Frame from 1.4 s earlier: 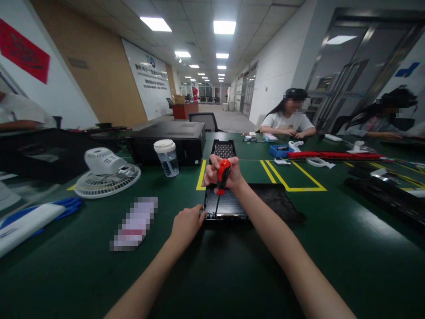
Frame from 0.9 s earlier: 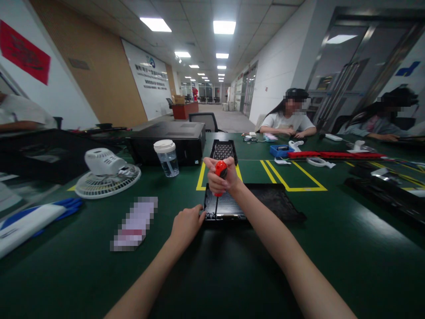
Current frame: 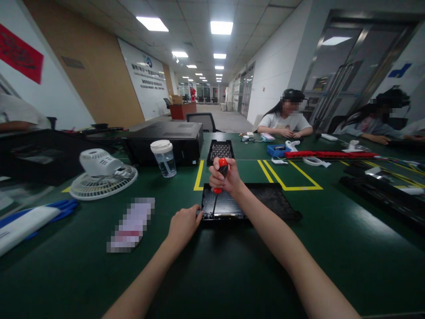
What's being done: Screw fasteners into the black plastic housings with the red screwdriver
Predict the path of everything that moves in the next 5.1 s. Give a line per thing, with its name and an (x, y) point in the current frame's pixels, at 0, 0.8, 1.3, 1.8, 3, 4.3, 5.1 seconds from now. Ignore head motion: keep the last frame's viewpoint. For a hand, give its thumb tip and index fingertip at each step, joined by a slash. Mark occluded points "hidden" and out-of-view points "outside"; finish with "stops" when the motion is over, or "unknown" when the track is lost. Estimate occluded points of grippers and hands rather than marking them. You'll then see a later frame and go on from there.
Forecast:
red and black screwdriver: (219, 185) (212, 187) stops
right hand: (225, 155)/(218, 168) (212, 159)/(205, 174) (210, 159)/(202, 171) (208, 161)/(200, 170) (214, 161)/(207, 167) (211, 163)/(207, 168) (209, 164)/(207, 170)

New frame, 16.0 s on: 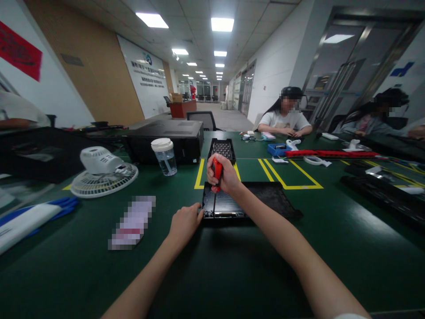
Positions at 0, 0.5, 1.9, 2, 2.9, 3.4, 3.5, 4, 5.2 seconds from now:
right hand: (216, 155)/(211, 165) (216, 156)/(211, 165) (211, 158)/(207, 165) (210, 158)/(207, 165) (228, 159)/(214, 164) (219, 157)/(212, 164) (221, 156)/(216, 163) (214, 153)/(209, 162) (213, 157)/(209, 168)

